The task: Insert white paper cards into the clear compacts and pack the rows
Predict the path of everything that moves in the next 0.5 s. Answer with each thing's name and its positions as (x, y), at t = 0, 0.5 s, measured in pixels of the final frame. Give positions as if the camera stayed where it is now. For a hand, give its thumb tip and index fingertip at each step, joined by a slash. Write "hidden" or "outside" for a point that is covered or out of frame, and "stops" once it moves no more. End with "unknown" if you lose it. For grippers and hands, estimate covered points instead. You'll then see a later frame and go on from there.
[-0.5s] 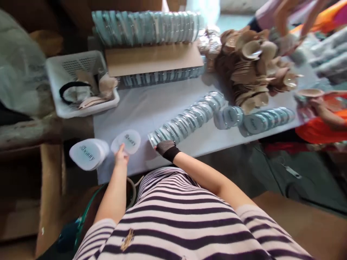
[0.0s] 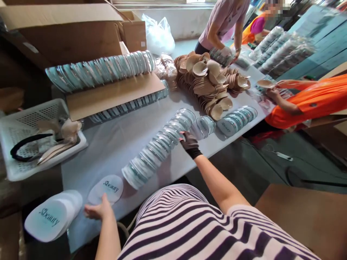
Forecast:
left hand: (106, 191)/(93, 197) (127, 178)/(125, 181)
right hand: (180, 139)/(179, 135) (200, 116)/(204, 109)

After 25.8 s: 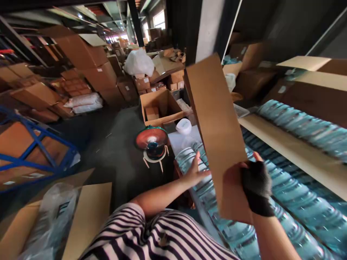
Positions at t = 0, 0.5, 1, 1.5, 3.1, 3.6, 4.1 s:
row of clear compacts: (222, 220) (222, 220) (222, 220) (222, 220) hidden (239, 206) (227, 212)
long cardboard divider strip: hidden (169, 108) (157, 102) hidden hidden hidden hidden
left hand: (209, 168)/(196, 148) (164, 121)/(160, 115) unknown

